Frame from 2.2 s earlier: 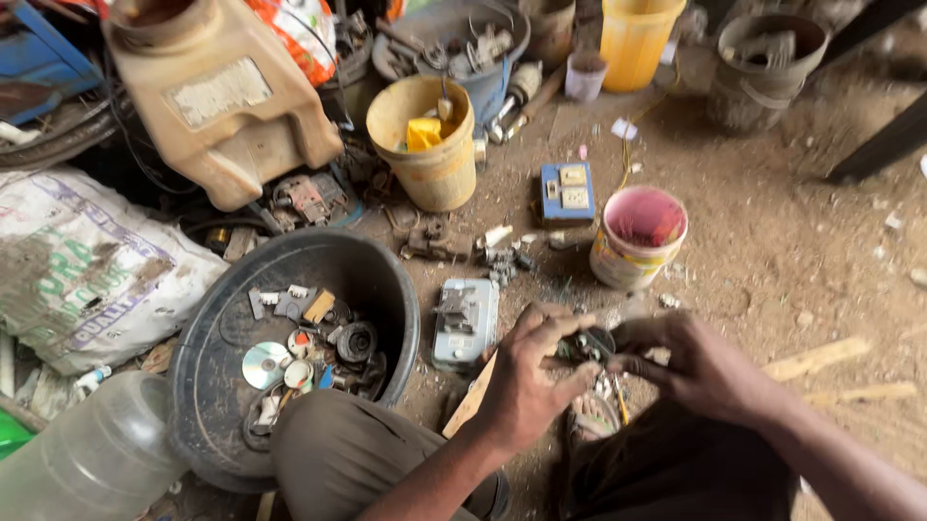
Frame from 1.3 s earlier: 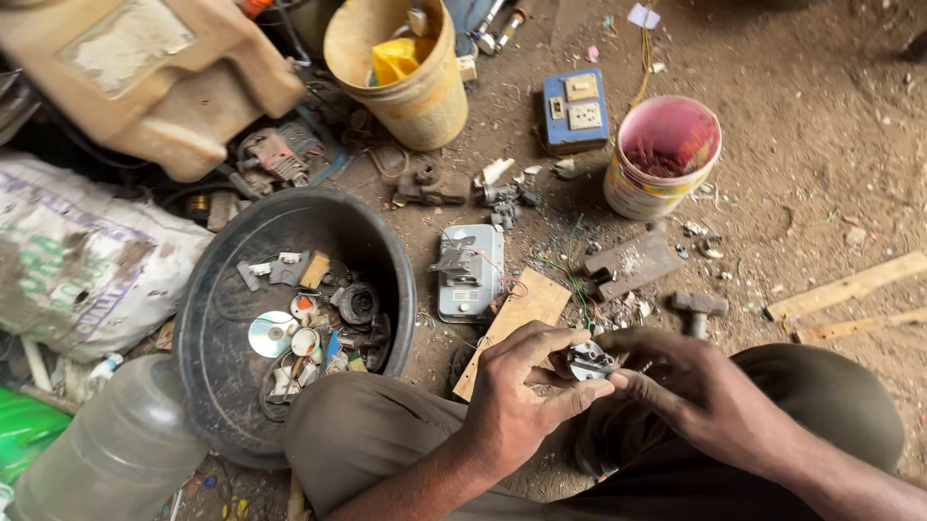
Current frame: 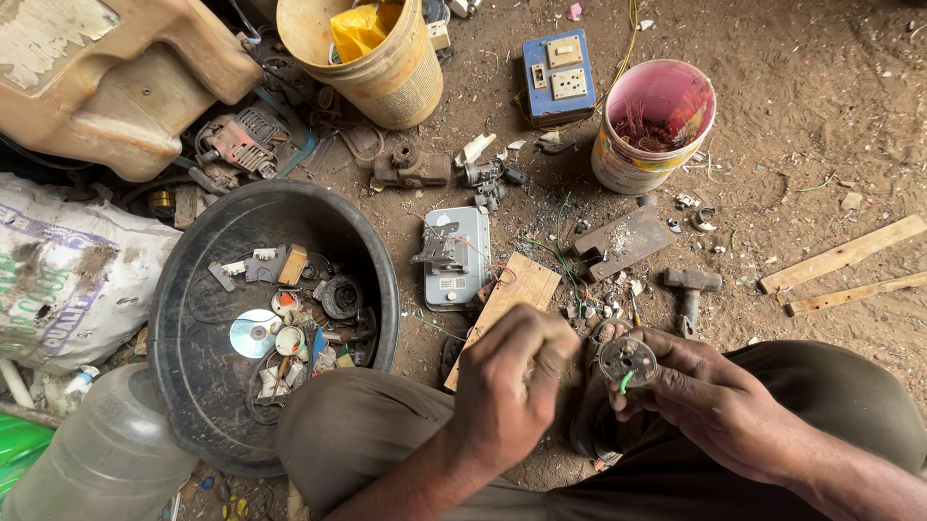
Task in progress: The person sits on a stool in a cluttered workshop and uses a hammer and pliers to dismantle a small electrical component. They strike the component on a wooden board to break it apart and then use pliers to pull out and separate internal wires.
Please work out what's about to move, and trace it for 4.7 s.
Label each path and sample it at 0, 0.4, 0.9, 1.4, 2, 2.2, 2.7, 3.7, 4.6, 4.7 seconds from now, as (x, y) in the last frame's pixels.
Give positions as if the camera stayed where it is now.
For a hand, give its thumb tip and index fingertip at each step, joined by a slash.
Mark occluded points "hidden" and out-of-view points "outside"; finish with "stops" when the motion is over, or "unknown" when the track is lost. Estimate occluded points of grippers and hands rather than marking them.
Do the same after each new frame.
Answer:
small round black electrical component with green wire: (626, 363) (623, 360) (599, 367) (600, 382) (592, 375) (592, 373) (596, 371) (511, 298) (579, 230) (578, 231)
pliers with pink handles: hidden hidden hidden hidden hidden hidden hidden (685, 391) (599, 330) (598, 331)
left hand: (572, 334)/(573, 342) (636, 400)/(626, 303) (610, 401)/(603, 333) (619, 412)/(617, 336) (597, 411)/(597, 342) (587, 401)/(594, 337) (607, 408)/(599, 340) (510, 272)/(524, 288) (577, 208)/(577, 233) (578, 210)/(575, 231)
right hand: (655, 371)/(612, 348) (654, 365)/(612, 345) (631, 401)/(618, 369) (613, 405)/(608, 369) (619, 401)/(616, 352) (620, 404)/(618, 377) (626, 387)/(620, 366) (688, 396)/(704, 383) (630, 368)/(606, 328) (632, 365)/(603, 326)

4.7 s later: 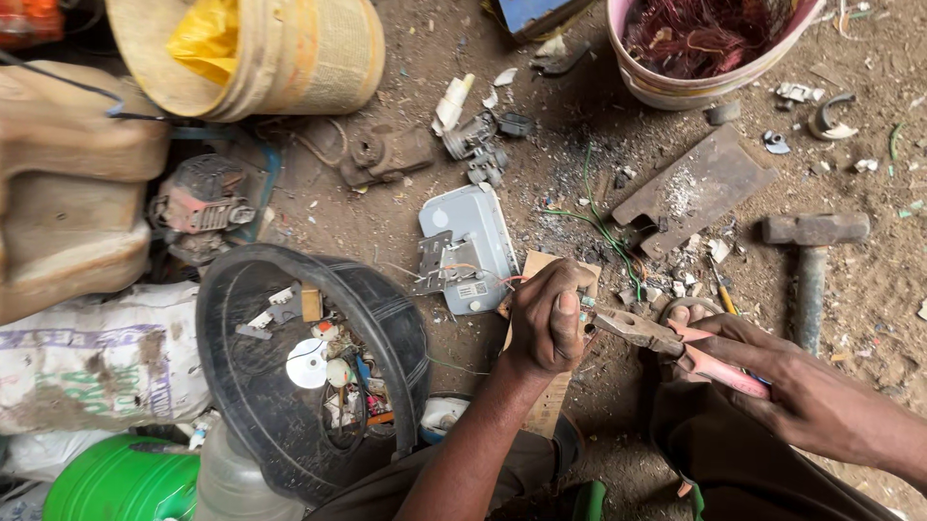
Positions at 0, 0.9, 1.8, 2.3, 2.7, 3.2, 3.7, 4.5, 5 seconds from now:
small round black electrical component with green wire: (582, 305) (587, 314) (575, 301) (599, 322) (590, 322) (624, 347) (639, 333) (647, 336) (616, 310)
pliers with pink handles: (678, 344) (662, 367) (708, 335) (687, 355) (688, 371) (699, 380) (710, 356) (717, 357) (744, 352)
left hand: (569, 289)/(588, 285) (577, 286)/(585, 303) (556, 273)/(591, 288) (591, 305)/(602, 303) (602, 321)/(596, 287) (656, 370)/(644, 320) (650, 364)/(663, 303) (656, 370)/(649, 311) (645, 329)/(623, 288)
right hand: (732, 393)/(685, 335) (686, 419)/(687, 407) (766, 398)/(724, 354) (769, 415)/(699, 357) (742, 427)/(692, 391) (709, 427)/(681, 407) (729, 387)/(710, 372) (758, 391)/(720, 372) (760, 393)/(731, 376)

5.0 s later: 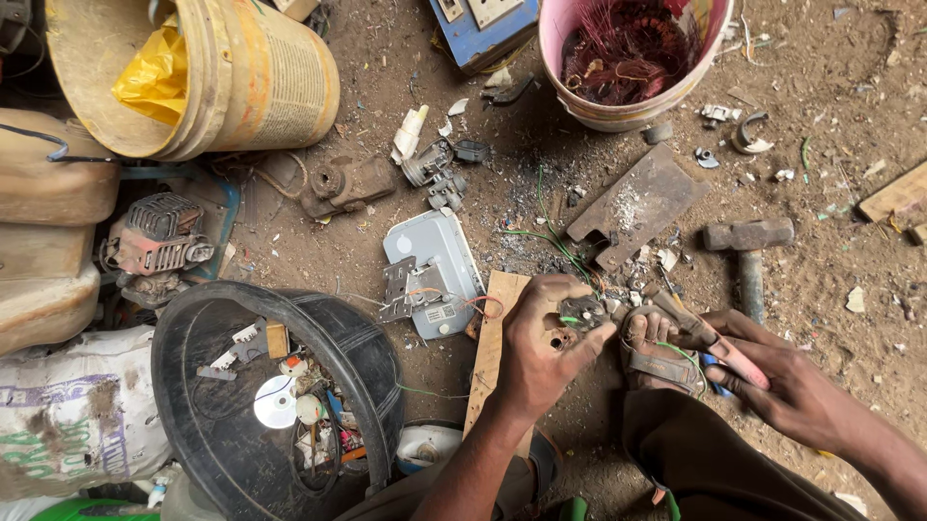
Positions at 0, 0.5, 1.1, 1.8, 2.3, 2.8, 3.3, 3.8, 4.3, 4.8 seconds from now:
small round black electrical component with green wire: (582, 313) (498, 277) hidden hidden hidden (580, 302) (599, 300) (590, 300) (585, 298) hidden
pliers with pink handles: (710, 340) (822, 254) (822, 248) (822, 248) (822, 248) (822, 248) (822, 248) (819, 244) (807, 315) (699, 346)
small yellow-handled screwdriver: hidden (794, 414) (745, 359) (689, 297) (691, 301) (697, 305) (703, 311) (813, 422) stops
tiny metal terminal piece: hidden hidden hidden (540, 215) (593, 263) (627, 301) (643, 296) (631, 290) stops
left hand: (612, 329)/(587, 290) (521, 263)/(520, 264) (536, 239)/(536, 240) (546, 241)/(540, 233) (584, 274)/(586, 263) (620, 315)/(621, 296) (639, 300)/(639, 289) (622, 292)/(628, 289) (618, 292)/(626, 288) (619, 301)/(620, 287)
right hand: (728, 378)/(700, 364) (804, 294)/(828, 273) (699, 264)/(696, 250) (668, 281)/(662, 273) (656, 295)/(652, 282) (638, 311)/(640, 296) (661, 309)/(664, 299) (800, 287)/(821, 291) (777, 346)/(763, 343) (719, 390)/(690, 366)

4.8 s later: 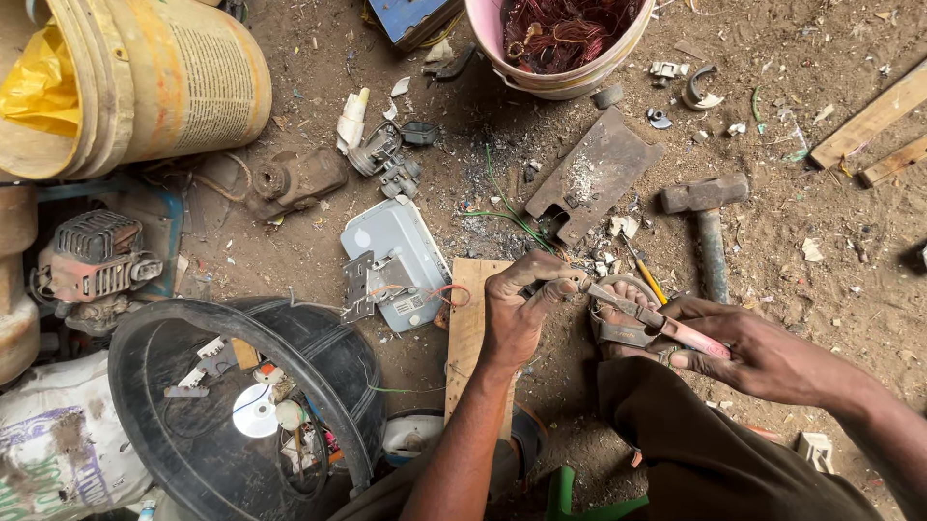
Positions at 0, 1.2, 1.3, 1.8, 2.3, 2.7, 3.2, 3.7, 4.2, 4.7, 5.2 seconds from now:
pliers with pink handles: (660, 323) (652, 324) (653, 326) (652, 325) (650, 314) (657, 314) (658, 313) (651, 321) (656, 315) (656, 318) (772, 310)
tiny metal terminal piece: (585, 282) (585, 295) (588, 294) hidden hidden hidden hidden hidden hidden hidden (586, 302)
left hand: (576, 288)/(577, 273) (581, 295)/(575, 298) (586, 295)/(572, 293) (590, 294)/(577, 308) (584, 290)/(563, 300) (570, 296)/(581, 299) (581, 304)/(582, 321) (578, 321)/(584, 304) (579, 294)/(593, 306) (590, 300)/(595, 315) (590, 298)/(594, 306)
right hand: (681, 364)/(655, 342) (674, 354)/(668, 331) (677, 352)/(673, 328) (677, 352)/(686, 331) (684, 339)/(692, 315) (689, 334)/(694, 314) (691, 347)/(699, 322) (685, 347)/(691, 317) (684, 343)/(691, 321) (694, 356)/(690, 318) (700, 268)/(715, 228)

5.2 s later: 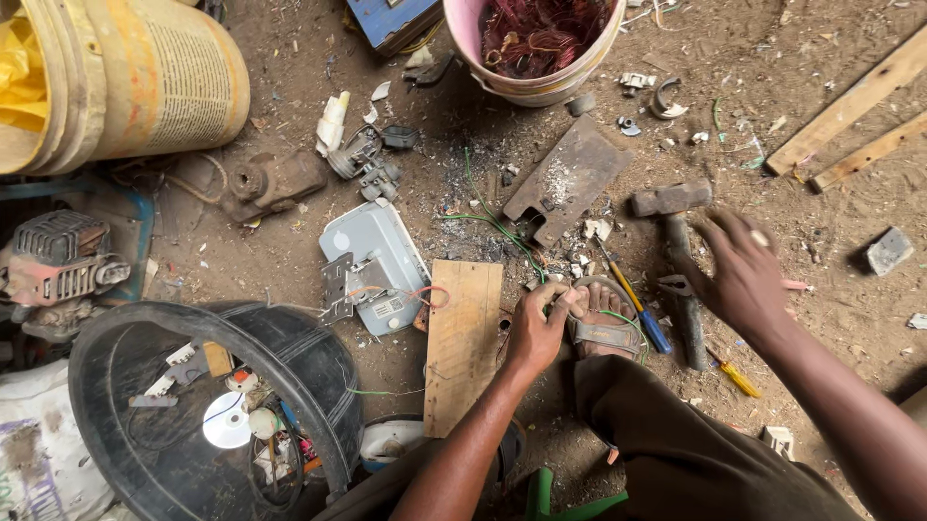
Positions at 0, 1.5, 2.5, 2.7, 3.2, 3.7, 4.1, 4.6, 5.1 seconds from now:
small round black electrical component with green wire: hidden hidden hidden (555, 305) (553, 306) hidden hidden hidden (532, 295)
pliers with pink handles: (724, 288) (724, 288) (724, 288) (724, 288) (724, 288) (724, 288) (740, 284) (776, 291) (698, 308)
small yellow-handled screwdriver: (736, 376) (588, 259) (634, 285) (636, 291) (640, 298) (635, 293) (737, 368) stops
tiny metal terminal piece: (571, 294) (573, 283) (592, 294) (593, 286) (590, 284) (588, 285) (586, 285) (573, 276) (571, 280)
left hand: (575, 290)/(578, 298) (563, 290)/(571, 280) (590, 298)/(595, 290) (588, 294)/(589, 279) (579, 294)/(580, 281) (591, 286)/(590, 274) (582, 291)/(585, 284) (568, 281)/(571, 272) (564, 286)/(565, 276)
right hand: (679, 259)/(694, 220) (588, 271)/(576, 252) (610, 287)/(601, 278) (607, 292)/(600, 268) (607, 296)/(600, 283) (611, 299)/(614, 276) (744, 312)/(746, 274) (753, 315)/(751, 313) (702, 281)/(708, 262)

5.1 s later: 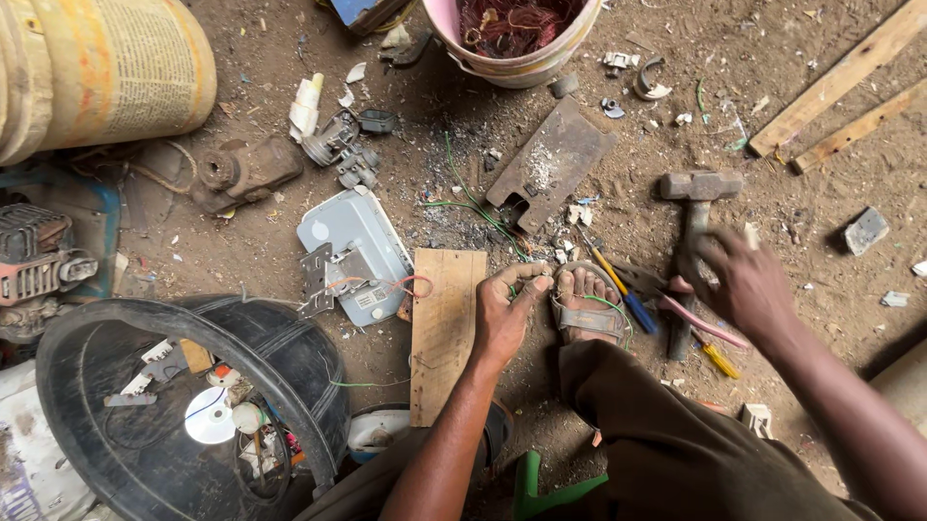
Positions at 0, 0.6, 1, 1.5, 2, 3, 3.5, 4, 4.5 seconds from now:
pliers with pink handles: (676, 301) (658, 300) (658, 300) (658, 300) (650, 297) (626, 318) (623, 323) (615, 313) (611, 311)
tiny metal terminal piece: (552, 275) (546, 277) (546, 276) (548, 273) (549, 270) (554, 282) (551, 295) hidden hidden
left hand: (544, 281)/(545, 271) (541, 282)/(542, 272) (541, 281)/(542, 270) (544, 280)/(545, 272) (542, 273)/(546, 265) (547, 290)/(551, 276) (547, 297)/(550, 292) (539, 295)/(547, 285) (541, 294)/(554, 282)
right hand: (681, 273)/(687, 254) (690, 186)/(678, 177) (657, 207)/(653, 188) (583, 182)/(589, 173) (664, 338)/(663, 288) (661, 355)/(629, 332) (663, 354)/(633, 338) (666, 340)/(655, 335) (660, 342)/(643, 315)

